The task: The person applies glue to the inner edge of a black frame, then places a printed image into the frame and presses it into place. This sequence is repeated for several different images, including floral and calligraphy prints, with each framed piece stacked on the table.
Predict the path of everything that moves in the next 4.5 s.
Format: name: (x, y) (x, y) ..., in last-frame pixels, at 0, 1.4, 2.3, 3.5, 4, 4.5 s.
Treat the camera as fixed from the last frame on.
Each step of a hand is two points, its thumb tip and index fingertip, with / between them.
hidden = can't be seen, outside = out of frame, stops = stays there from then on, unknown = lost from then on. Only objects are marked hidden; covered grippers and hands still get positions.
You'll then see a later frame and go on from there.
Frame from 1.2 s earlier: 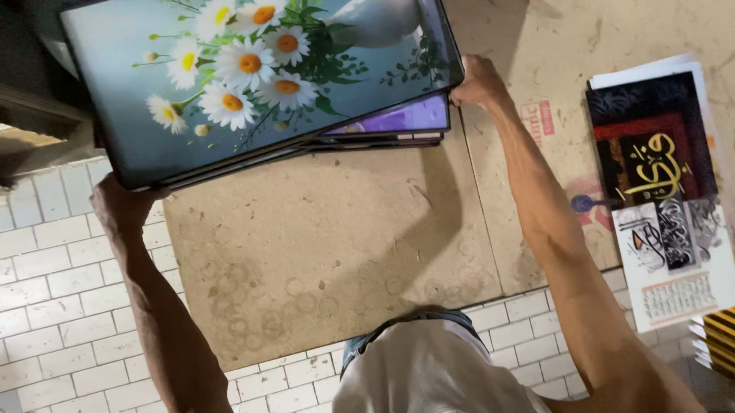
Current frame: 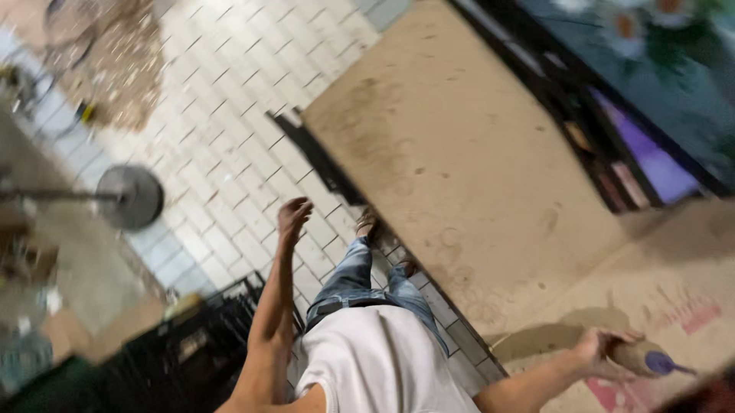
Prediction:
glue bottle with purple nozzle: (637, 358) (568, 299) (635, 337) (624, 348) (617, 363) (573, 338)
empty black rectangular frame: hidden (262, 160) (315, 150) (398, 146) (429, 159) (434, 152)
left hand: (314, 193)/(312, 189) (272, 158)/(275, 158) (389, 186)/(370, 159) (469, 276)/(478, 241) (402, 225)/(416, 217) (379, 213)/(391, 202)
right hand: (653, 375)/(649, 332) (608, 330)/(581, 288) (674, 367)/(647, 322) (668, 381)/(633, 334) (653, 400)/(629, 352) (611, 379)/(586, 327)

